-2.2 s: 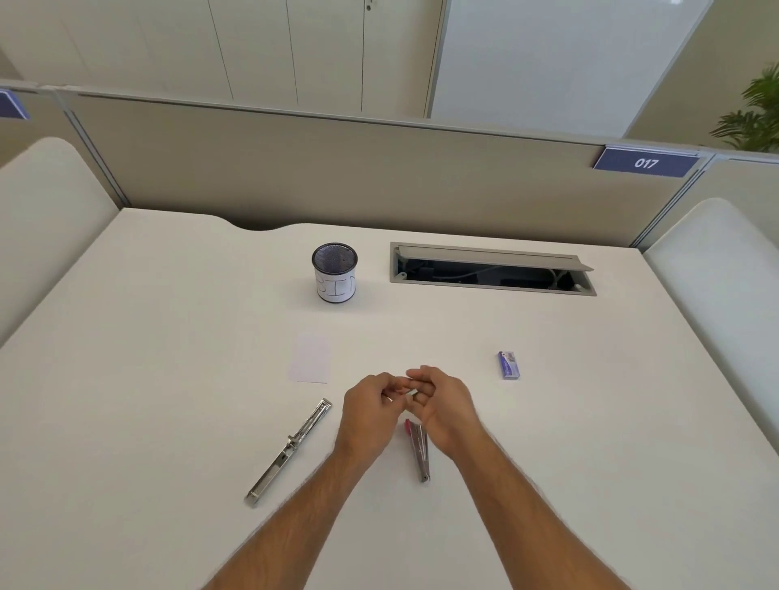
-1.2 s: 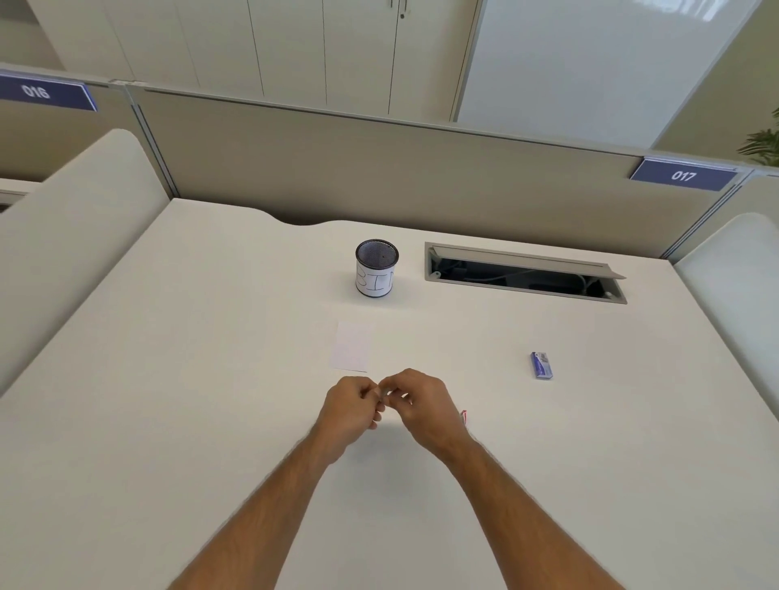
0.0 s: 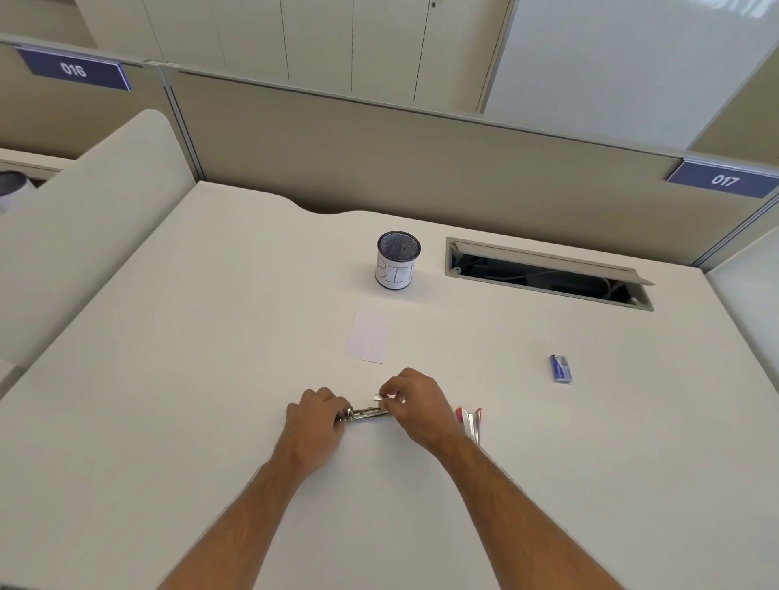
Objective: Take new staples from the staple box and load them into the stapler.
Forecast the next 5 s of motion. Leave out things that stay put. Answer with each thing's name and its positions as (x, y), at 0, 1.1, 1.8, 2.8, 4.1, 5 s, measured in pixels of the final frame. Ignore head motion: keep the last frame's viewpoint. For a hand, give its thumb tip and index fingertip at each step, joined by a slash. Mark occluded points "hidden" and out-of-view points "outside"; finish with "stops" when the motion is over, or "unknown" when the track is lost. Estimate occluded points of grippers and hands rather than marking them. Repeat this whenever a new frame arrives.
strip of staples: (381, 398) hidden hidden hidden hidden (368, 386)
left hand: (341, 418)/(349, 406) (342, 410)/(353, 405) (342, 410)/(353, 403) (345, 408)/(353, 401) (346, 408)/(354, 403) (365, 380)/(363, 387)
right hand: (383, 397)/(380, 395) (377, 408)/(369, 407) (379, 407)/(358, 403) (399, 396)/(373, 400) (395, 402)/(388, 403) (377, 389)/(375, 387)

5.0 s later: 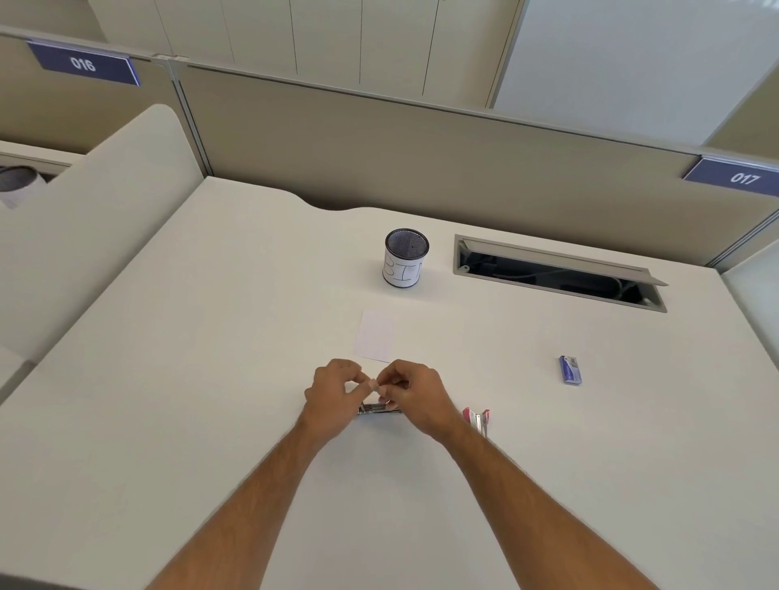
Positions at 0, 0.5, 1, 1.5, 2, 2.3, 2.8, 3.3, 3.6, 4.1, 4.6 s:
left hand: (372, 379)/(370, 387) (364, 377)/(366, 379) (353, 417)/(361, 403) (354, 411)/(361, 402) (353, 412)/(362, 404) (353, 412)/(362, 404) (355, 413)/(361, 405) (352, 412)/(361, 404) (357, 419)/(357, 418) (375, 430)/(359, 427) (370, 425)/(362, 426)
right hand: (384, 389)/(382, 387) (380, 380)/(384, 383) (389, 398)/(390, 403) (388, 398)/(387, 404) (389, 403)/(387, 406) (388, 406)/(386, 406) (381, 413)/(370, 405) (400, 403)/(400, 400) (361, 405)/(363, 397) (391, 396)/(388, 404) (391, 399)/(403, 387)

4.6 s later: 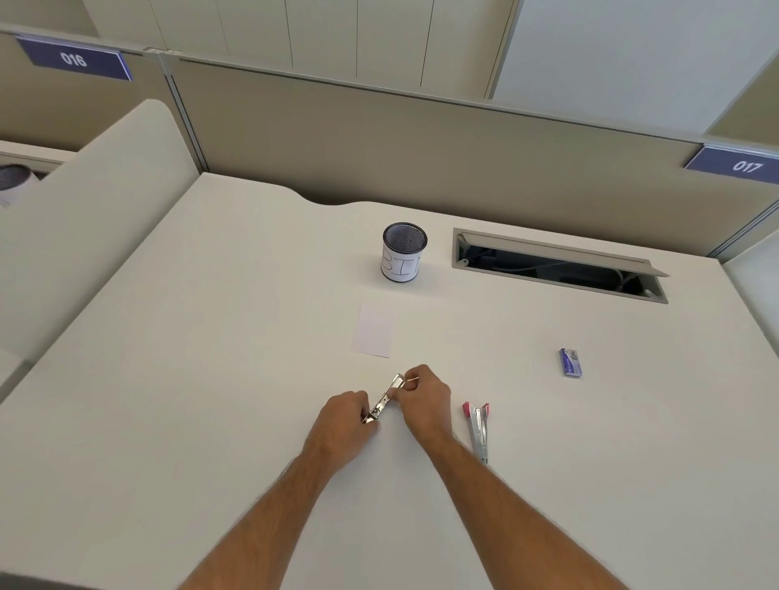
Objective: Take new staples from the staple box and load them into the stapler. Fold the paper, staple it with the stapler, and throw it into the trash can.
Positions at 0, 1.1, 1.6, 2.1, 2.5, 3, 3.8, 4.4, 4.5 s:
silver-grey metal stapler: (379, 406) (398, 391) (396, 387) (393, 383) (388, 378) (364, 397) (362, 417) stops
left hand: (370, 421)/(362, 422) (383, 427)/(385, 411) (380, 389)/(376, 373) (383, 392)/(389, 369) (377, 389)/(385, 378) (344, 351)/(358, 352) (373, 339)/(371, 301) (365, 331)/(363, 296) (367, 329)/(356, 288)
right hand: (391, 394)/(403, 382) (400, 385)/(397, 371) (400, 384)/(391, 360) (387, 396)/(386, 389) (386, 389)/(383, 383) (360, 392)/(376, 399) (350, 376)/(375, 349) (369, 369)/(378, 357) (405, 364)/(399, 336)

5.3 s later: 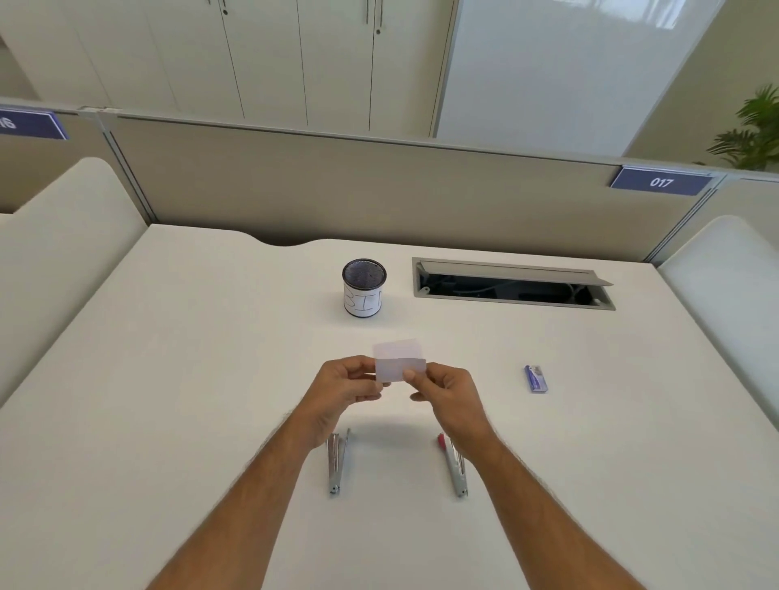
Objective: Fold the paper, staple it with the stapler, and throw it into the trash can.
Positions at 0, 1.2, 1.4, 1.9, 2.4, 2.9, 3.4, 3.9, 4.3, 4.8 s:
silver-grey metal stapler: (336, 460) (336, 460) (336, 460) (336, 460) (336, 460) (336, 460) (333, 461) (322, 428) (352, 415) (370, 423)
small white paper: (399, 361) (407, 398) (408, 399) (411, 392) (389, 384) (360, 388) (298, 382) (292, 387) (338, 394) (354, 402)
left hand: (381, 388)/(390, 372) (394, 396)/(401, 377) (395, 397)/(404, 380) (403, 411)/(399, 381) (388, 407)/(372, 384) (364, 413)/(356, 394) (288, 383)/(291, 393) (284, 390)/(283, 394) (327, 392)/(330, 394) (346, 400)/(352, 398)
right hand: (408, 370)/(401, 370) (413, 396)/(423, 385) (411, 408)/(415, 401) (421, 403)/(426, 398) (411, 399)/(418, 388) (381, 392)/(380, 378) (314, 436)/(351, 426) (321, 410)/(331, 398) (337, 397)/(350, 385) (354, 409)/(369, 393)

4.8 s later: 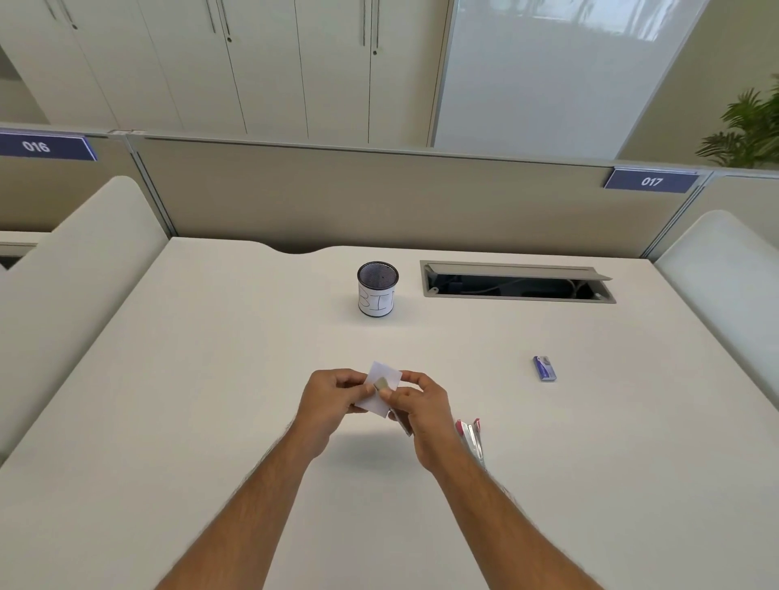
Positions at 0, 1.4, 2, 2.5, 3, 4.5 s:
silver-grey metal stapler: (394, 406) (375, 432) (360, 436) (365, 443) stops
small white paper: (379, 388) (342, 379) (329, 379) (365, 376) (409, 371) (395, 279)
left hand: (371, 388)/(376, 385) (335, 390)/(336, 381) (319, 389)/(322, 381) (348, 376)/(357, 372) (385, 373)/(394, 364) (369, 339)/(373, 335)
right hand: (380, 393)/(391, 381) (368, 413)/(382, 410) (360, 419)/(377, 404) (368, 351)/(378, 356) (419, 376)/(420, 351) (416, 286)/(408, 283)

